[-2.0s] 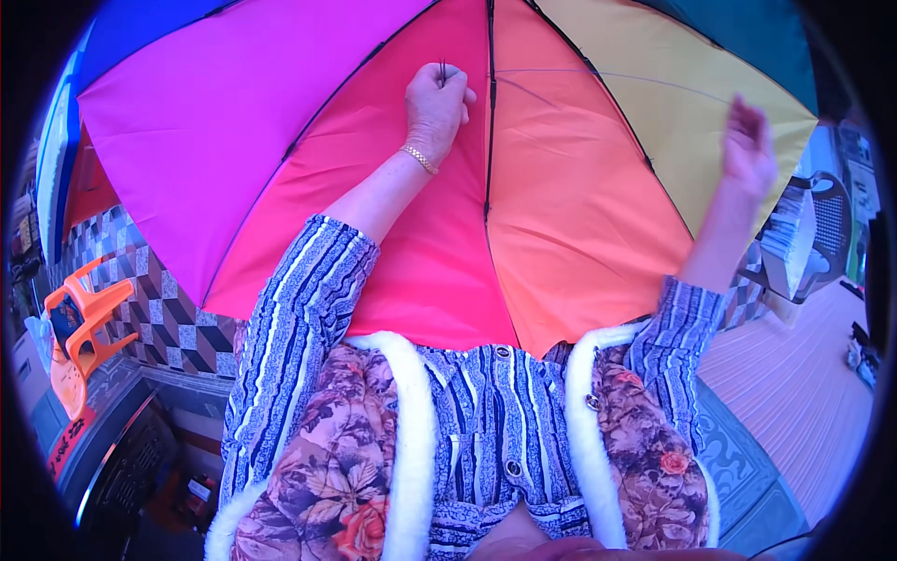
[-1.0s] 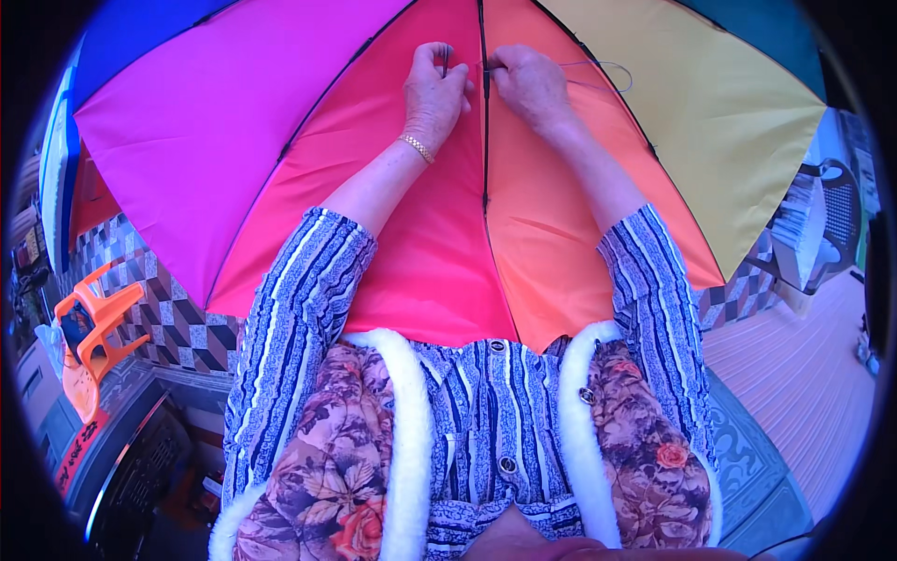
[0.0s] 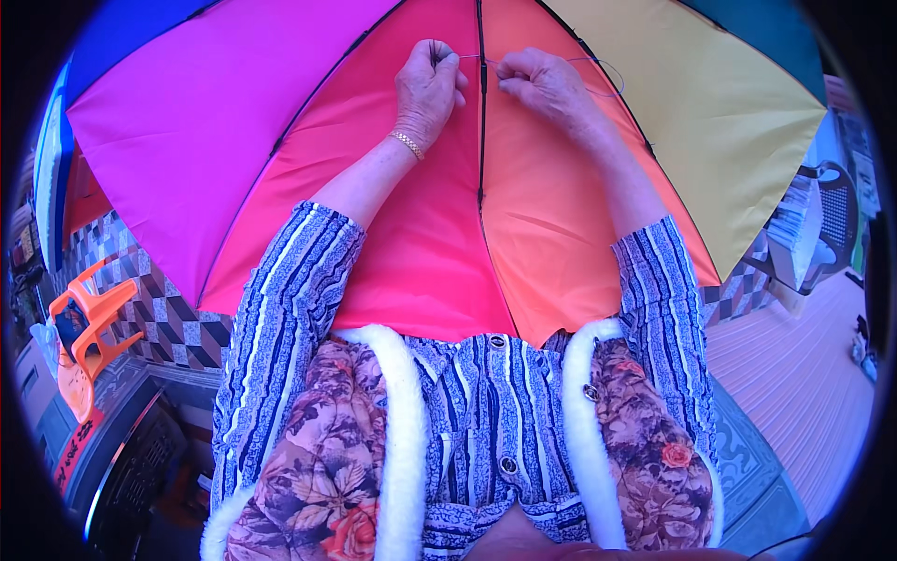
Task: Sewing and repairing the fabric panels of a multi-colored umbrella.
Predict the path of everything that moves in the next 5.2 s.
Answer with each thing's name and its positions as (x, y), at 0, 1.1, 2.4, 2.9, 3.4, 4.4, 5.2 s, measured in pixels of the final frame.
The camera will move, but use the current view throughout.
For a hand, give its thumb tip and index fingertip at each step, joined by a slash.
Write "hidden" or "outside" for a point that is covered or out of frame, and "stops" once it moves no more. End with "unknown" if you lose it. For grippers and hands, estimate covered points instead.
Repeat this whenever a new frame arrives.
rainbow umbrella: (460, 121) (464, 109) (450, 127) (441, 120) (458, 108) (438, 122) (460, 94)
small black thread snips: (435, 58) (452, 49) (469, 41) (518, 30) (498, 13) (451, 35) (472, 20)
needle with dark thread: (493, 65) (519, 55) (740, 91) (516, 97) (523, 44) (695, 82) (509, 44)
left hand: (455, 54)/(452, 59) (470, 56)/(466, 59) (482, 44)/(474, 27) (523, 36)/(515, 27) (510, 26)/(501, 18) (462, 50)/(444, 52) (494, 32)/(487, 35)
right hand: (506, 83)/(506, 77) (534, 49)/(534, 48) (805, 123)/(804, 120) (452, 109)/(470, 90) (494, 68)/(491, 60) (763, 113)/(768, 122) (475, 54)/(475, 36)

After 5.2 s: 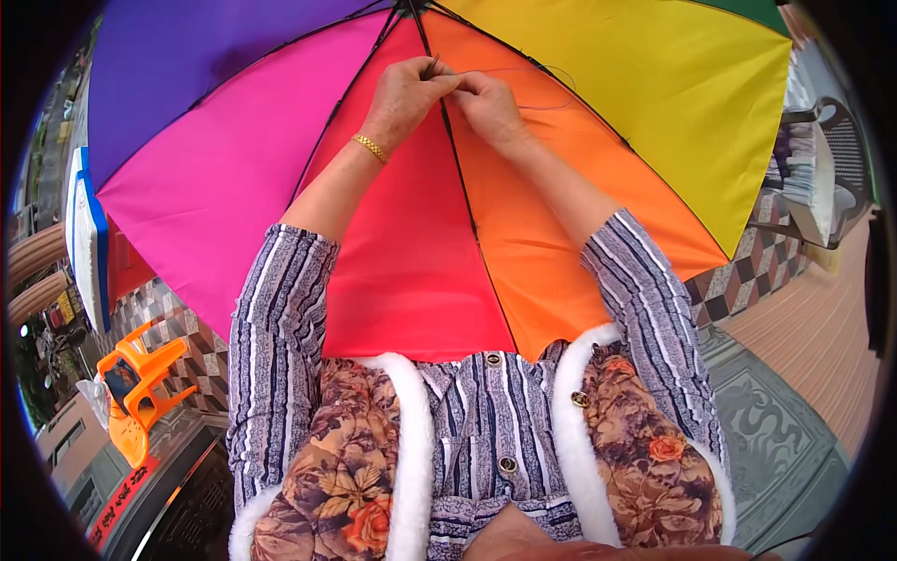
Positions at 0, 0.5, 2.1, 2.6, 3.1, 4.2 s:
rainbow umbrella: (435, 140) (429, 149) (436, 157) (436, 157) (436, 157) outside
small black thread snips: (429, 69) (426, 79) (434, 101) (434, 102) (436, 97) hidden
needle with dark thread: (469, 81) (590, 71) hidden hidden hidden (683, 115)
left hand: (451, 75)/(446, 79) (437, 87)/(433, 87) (429, 113)/(415, 100) (429, 106)/(415, 101) (434, 98)/(416, 91) unknown
right hand: (441, 99)/(438, 82) (625, 64)/(634, 68) unknown

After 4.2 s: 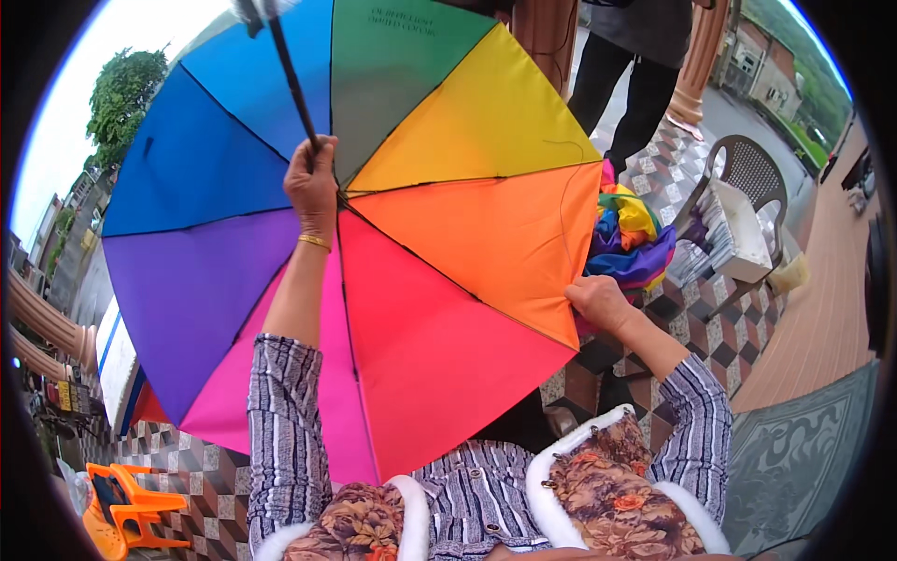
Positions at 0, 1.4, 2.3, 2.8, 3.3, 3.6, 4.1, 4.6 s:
rainbow umbrella: (350, 210) (366, 229) (359, 215) (359, 211) stops
needle with dark thread: (572, 266) hidden (575, 287) (430, 361) (430, 351) (553, 144) (426, 347) (432, 362)
left hand: (327, 148)/(329, 144) (389, 354)/(379, 354) (398, 348)/(393, 355) stops
right hand: (575, 301)/(578, 300) (618, 376)/(615, 378) (578, 304)/(576, 298) (433, 363)/(432, 361) (437, 348)/(435, 346) (564, 124)/(557, 103) (434, 347)/(430, 347) (437, 361)/(435, 359)

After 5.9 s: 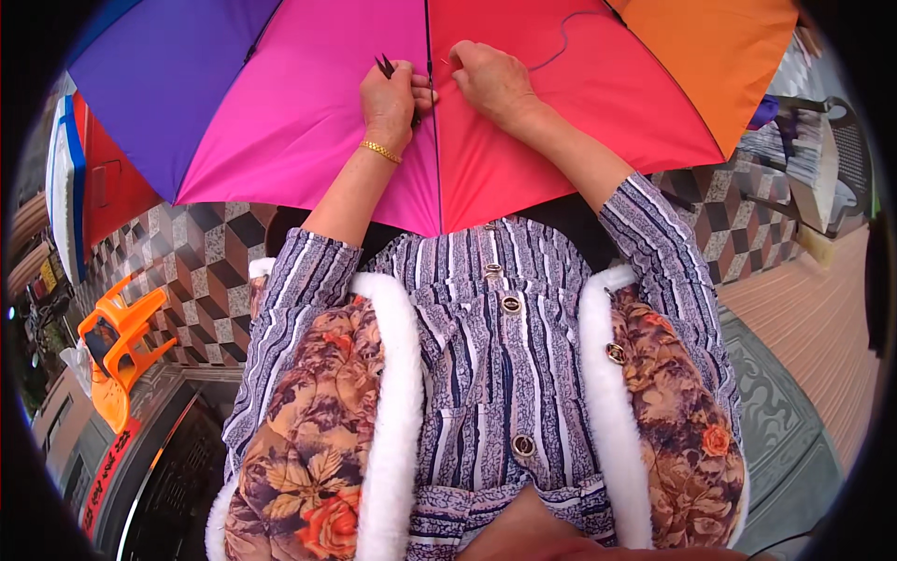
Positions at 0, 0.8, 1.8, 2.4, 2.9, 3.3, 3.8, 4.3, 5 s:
rainbow umbrella: (435, 70) (438, 85) (446, 85) (447, 89) (446, 93) (446, 93) (447, 93) (446, 85) (453, 87)
needle with dark thread: (448, 60) (438, 61) (439, 70) (435, 76) (435, 77) (434, 78) (434, 77) (452, 62) (448, 80)
right hand: (458, 65)/(456, 57) (442, 60)/(438, 55) (437, 73)/(443, 75) (436, 77)/(443, 77) (436, 76)/(443, 74) (433, 76)/(441, 75) (437, 76)/(447, 68) (450, 62)/(451, 55) (448, 81)/(451, 79)

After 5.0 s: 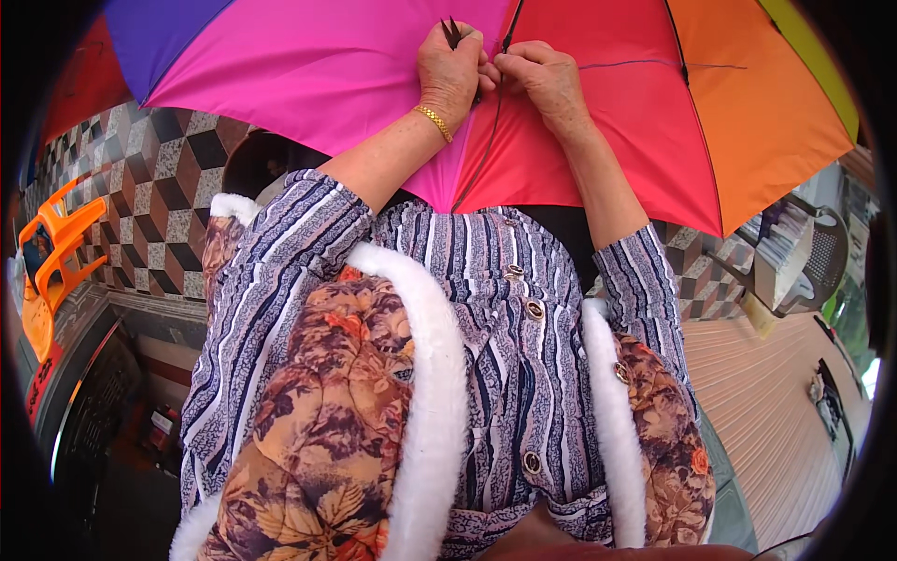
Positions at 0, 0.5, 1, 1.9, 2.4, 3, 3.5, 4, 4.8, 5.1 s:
rainbow umbrella: (505, 67) (505, 68) (504, 67) (492, 54) (484, 55) (485, 59) (490, 59) stops
small black thread snips: (453, 36) (454, 36) (475, 31) (456, 24) (445, 25) (457, 20) (455, 25) (447, 31) (454, 32) (455, 30)
needle with dark thread: (500, 59) (501, 58) (500, 56) (712, 96) (499, 40) (498, 35) (506, 38) (495, 56) hidden hidden
right hand: (502, 59)/(503, 59) (502, 59)/(503, 60) (503, 53)/(505, 57) (760, 112)/(757, 101) (512, 43)/(509, 37) (509, 34)/(506, 28) (520, 39)/(521, 35) (508, 62)/(502, 55) unknown

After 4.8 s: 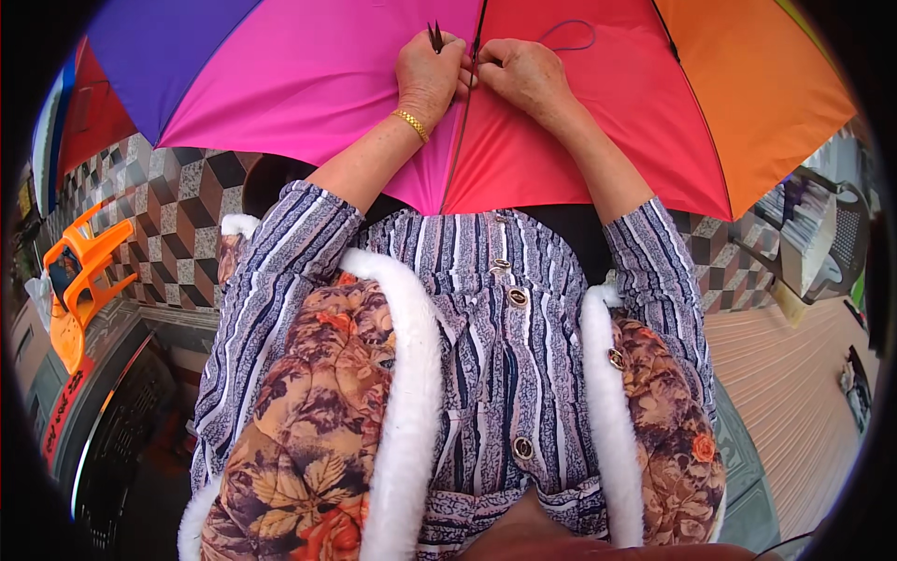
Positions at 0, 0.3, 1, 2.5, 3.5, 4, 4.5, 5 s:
small black thread snips: (436, 39) (437, 37) (427, 45) (452, 38) (437, 32) (438, 38) (484, 31) (459, 4)
needle with dark thread: hidden hidden (463, 60) (481, 58) (513, 37) (730, 99) (570, 49) (495, 23)
left hand: (462, 40)/(460, 46) (461, 40)/(461, 44) (453, 43)/(452, 46) (466, 40)/(463, 48) (468, 32)/(466, 38) (470, 49)/(451, 50) (480, 33)/(482, 26) (485, 15)/(480, 17)

